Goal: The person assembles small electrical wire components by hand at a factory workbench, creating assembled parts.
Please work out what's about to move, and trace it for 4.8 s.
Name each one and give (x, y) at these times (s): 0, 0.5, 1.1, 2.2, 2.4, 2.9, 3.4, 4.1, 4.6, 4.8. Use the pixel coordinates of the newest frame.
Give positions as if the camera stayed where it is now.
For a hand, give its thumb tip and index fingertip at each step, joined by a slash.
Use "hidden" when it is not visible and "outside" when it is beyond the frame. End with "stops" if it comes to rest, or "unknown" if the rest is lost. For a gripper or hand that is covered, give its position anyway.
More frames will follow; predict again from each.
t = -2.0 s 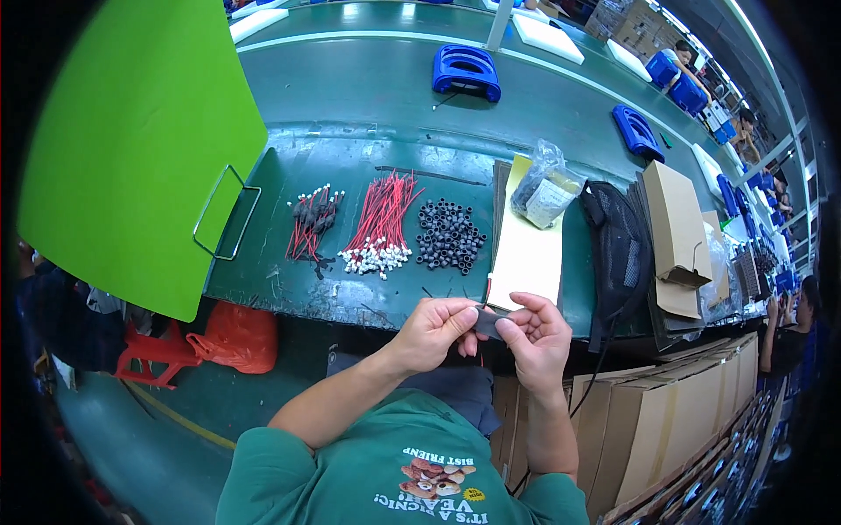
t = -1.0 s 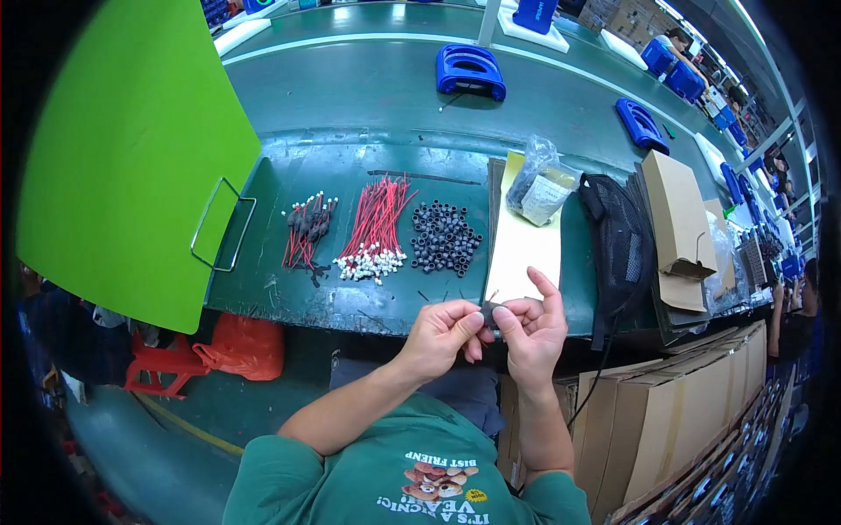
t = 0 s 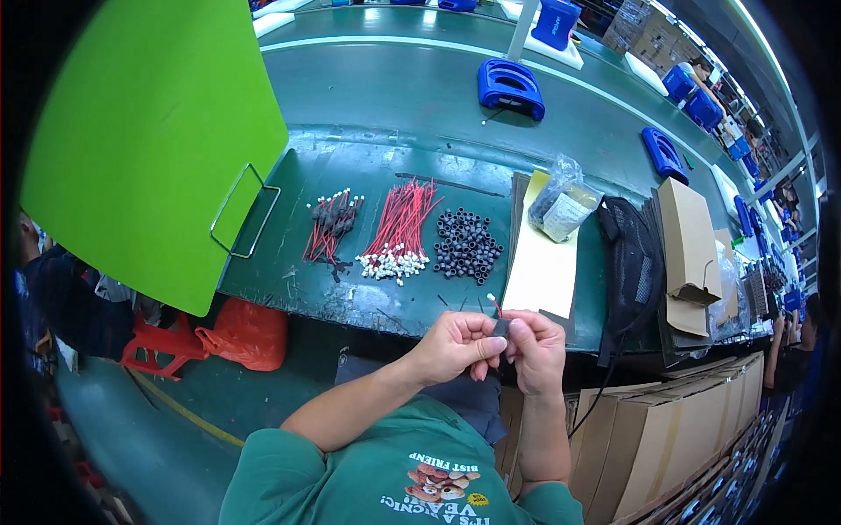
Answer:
red wire assembly with gray foam wrap: (501, 329) (488, 330) (391, 320) (303, 219) stops
left hand: (499, 334)/(502, 347) (481, 332)/(484, 355) (408, 284)/(417, 295) (438, 320)/(445, 308) (437, 315)/(446, 306) (429, 311)/(440, 305) (366, 296)/(373, 288) (386, 301)/(390, 284) (383, 297)/(395, 292) (373, 299)/(384, 301)
right hand: (517, 321)/(507, 312) (493, 321)/(493, 294) (477, 286)/(468, 273) (456, 331)/(471, 283) (453, 332)/(468, 284) (448, 333)/(459, 282) (459, 302)/(466, 263) (416, 300)/(409, 264) (429, 300)/(418, 267) (429, 285)/(426, 267)

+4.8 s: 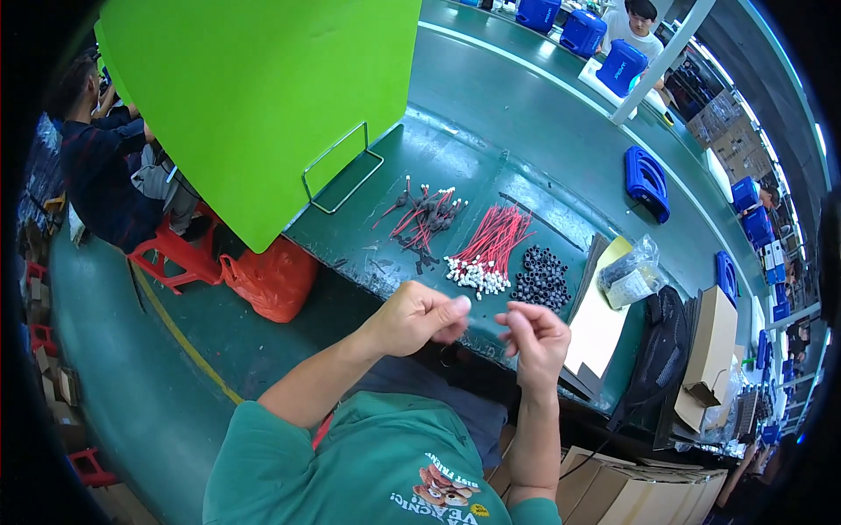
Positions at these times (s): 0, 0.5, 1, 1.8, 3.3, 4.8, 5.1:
red wire with white connector: hidden hidden (485, 321) (628, 366) (545, 360) stops
small black ferrite ring: hidden hidden hidden hidden (547, 353) (532, 365) (533, 364)
left hand: (463, 308)/(467, 312) (471, 380)/(476, 371) (483, 332)/(496, 340) (574, 272)/(571, 261) (541, 347)/(548, 340) (525, 351)/(528, 355) (528, 352)/(529, 356)
right hand: (515, 312)/(514, 294) (498, 260)/(503, 265) (480, 368)/(491, 361) (631, 370)/(623, 355) (544, 363)/(531, 366) (543, 383)/(549, 384) (542, 379)/(548, 382)

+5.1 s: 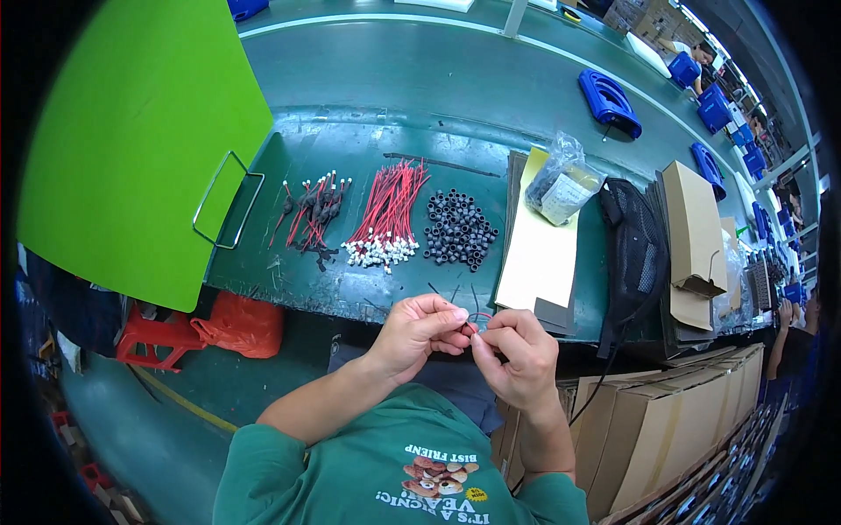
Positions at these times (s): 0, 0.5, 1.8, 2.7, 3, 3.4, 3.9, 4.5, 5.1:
red wire with white connector: (478, 316) (479, 312) (477, 355) (529, 276) (531, 277) (534, 284) (528, 290) (536, 295) (522, 316)
small black ferrite ring: (467, 322) (474, 313) hidden (531, 277) (532, 280) (535, 286) hidden hidden hidden
gray foam tape strip: hidden hidden hidden (533, 322) (535, 320) (605, 299) (544, 295) (553, 301) (544, 319)
left hand: (455, 310)/(459, 314) (465, 305)/(471, 306) (468, 368)/(467, 365) (528, 284)/(524, 292) (528, 285)/(523, 293) (532, 292)/(531, 297) (530, 306)/(539, 301) (537, 311)/(541, 293) (523, 319)/(527, 323)
right hand: (480, 336)/(486, 337) (474, 328)/(479, 330) (504, 332)/(507, 337) (545, 306)/(547, 300) (546, 314)/(553, 306) (642, 321)/(646, 295) (600, 340)/(587, 294) (562, 364)/(585, 311) (549, 335)/(583, 298)

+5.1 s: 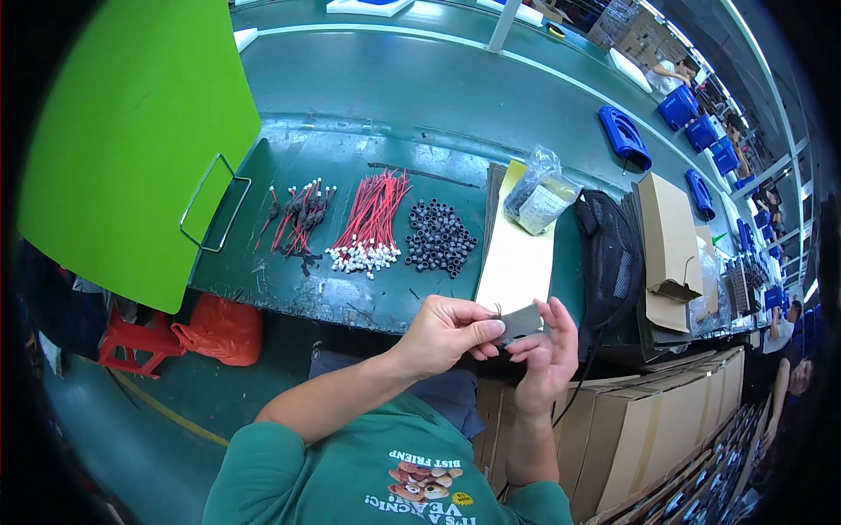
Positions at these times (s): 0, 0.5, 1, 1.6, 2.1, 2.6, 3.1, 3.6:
red wire with white connector: (499, 319) (495, 324) (493, 315) (491, 316) (492, 319) (486, 313) (473, 325) (395, 317)
gray foam tape strip: (520, 322) (507, 332) (500, 330) (490, 318) (491, 320) (485, 314) (471, 326) (394, 320)
left hand: (500, 321)/(504, 326) (487, 313)/(489, 311) (490, 320)/(494, 324) (484, 314)/(492, 318) (479, 309)/(485, 318) (479, 316)/(480, 323) (469, 327)/(471, 347) (385, 313)/(392, 325)
right hand: (525, 337)/(559, 301) (532, 323)/(533, 321) (516, 322)/(517, 319) (501, 321)/(502, 308) (501, 316)/(498, 311) (490, 321)/(493, 305) (475, 322)/(471, 308) (405, 313)/(399, 308)

